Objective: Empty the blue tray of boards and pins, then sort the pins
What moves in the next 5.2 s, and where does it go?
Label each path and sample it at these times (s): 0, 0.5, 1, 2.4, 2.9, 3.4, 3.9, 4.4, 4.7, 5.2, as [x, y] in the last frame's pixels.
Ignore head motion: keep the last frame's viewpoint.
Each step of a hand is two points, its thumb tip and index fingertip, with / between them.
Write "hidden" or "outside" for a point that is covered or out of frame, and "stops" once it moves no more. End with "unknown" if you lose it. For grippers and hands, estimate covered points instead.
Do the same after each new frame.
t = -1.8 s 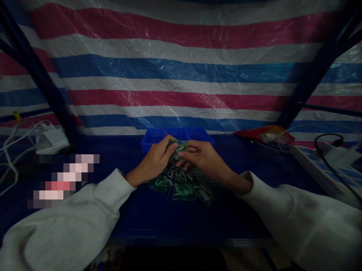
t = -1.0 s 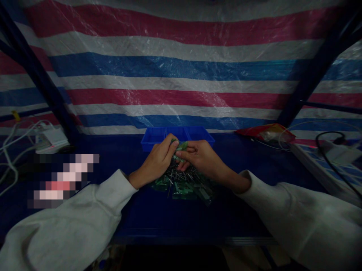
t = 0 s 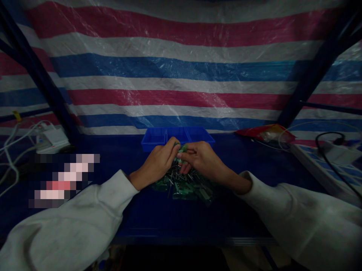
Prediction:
green circuit board in a clear bag: [182, 150] [182, 150] [181, 150] [182, 146] [180, 143] [179, 151] [178, 151] [172, 136] [161, 125] hidden
left hand: [180, 147]/[180, 151] [180, 147]/[181, 151] [180, 148]/[180, 152] [174, 151]/[184, 141] [180, 146]/[180, 148] [179, 145]/[178, 152] [179, 146]/[176, 153] [175, 139]/[175, 139] [158, 128]/[161, 126] [157, 141]/[158, 141]
right hand: [172, 155]/[177, 159] [173, 155]/[176, 159] [173, 156]/[175, 160] [181, 145]/[179, 143] [179, 152]/[182, 152] [173, 156]/[181, 155] [172, 156]/[182, 156] [174, 141]/[176, 140] [168, 127]/[161, 129] [174, 133]/[165, 130]

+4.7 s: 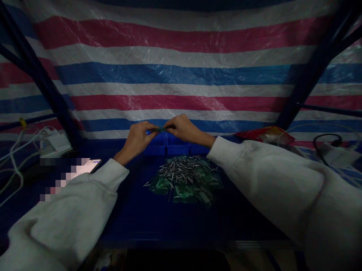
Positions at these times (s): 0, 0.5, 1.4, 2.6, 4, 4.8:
silver metal pin: [147, 184] [147, 184] [147, 184] hidden [148, 177] hidden
left hand: [158, 132]/[161, 130] [157, 144]/[159, 145] [167, 149]/[171, 145] [149, 181]/[154, 179] [146, 169]/[150, 164] [147, 168]/[153, 163]
right hand: [168, 131]/[161, 133] [174, 137]/[165, 134] [201, 150]/[196, 149] [188, 163]/[184, 164] [189, 157]/[184, 157] [189, 152]/[185, 149]

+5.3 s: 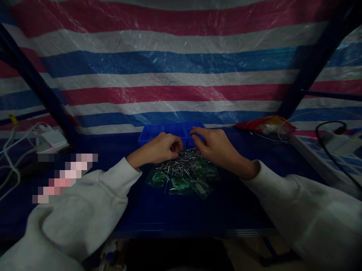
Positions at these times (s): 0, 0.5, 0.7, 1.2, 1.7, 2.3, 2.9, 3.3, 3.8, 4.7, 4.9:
left hand: [175, 154]/[183, 152] [166, 136]/[169, 131] [164, 135]/[166, 131] [165, 137]/[167, 128] [165, 138]/[169, 129] [165, 138]/[168, 125] [161, 136]/[167, 152] [162, 135]/[169, 125] [152, 144]/[168, 140] [165, 144]/[171, 128] [165, 144]/[173, 133]
right hand: [193, 137]/[188, 137] [190, 144]/[187, 145] [191, 144]/[188, 144] [199, 137]/[194, 134] [199, 134]/[193, 128] [206, 143]/[205, 148] [203, 141]/[219, 156] [215, 156]/[213, 160] [221, 147]/[210, 153] [212, 152]/[209, 157] [211, 153]/[210, 157]

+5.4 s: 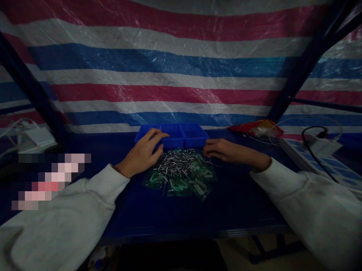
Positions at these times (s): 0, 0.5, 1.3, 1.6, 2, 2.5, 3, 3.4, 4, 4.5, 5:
silver metal pin: hidden hidden [187, 140] [179, 141] [178, 145] hidden hidden hidden [176, 147] stops
left hand: [163, 145]/[171, 137] [163, 145]/[171, 136] [175, 144]/[178, 141] [181, 149]/[180, 147] [176, 144]/[176, 143] [172, 144]/[177, 145] [174, 150]/[178, 146] [176, 147]/[177, 144] [175, 149]/[177, 146] [173, 147]/[179, 139] [177, 148]/[174, 145]
right hand: [207, 155]/[208, 160] [213, 143]/[213, 146] [192, 138]/[191, 137] [180, 140]/[180, 139] [182, 148]/[180, 148] [178, 151]/[178, 154] [176, 147]/[178, 153] [178, 148]/[174, 147] [178, 147]/[177, 148] [180, 148]/[178, 146] [180, 149]/[178, 150]

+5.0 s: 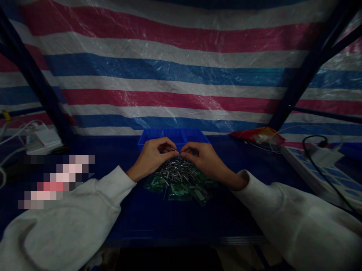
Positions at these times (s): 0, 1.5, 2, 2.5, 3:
silver metal pin: [180, 154] [188, 136] [180, 147] hidden hidden
right hand: [182, 154]/[180, 155] [195, 134]/[193, 135] [186, 145]/[184, 146] [184, 150]/[181, 151] [184, 149]/[182, 152]

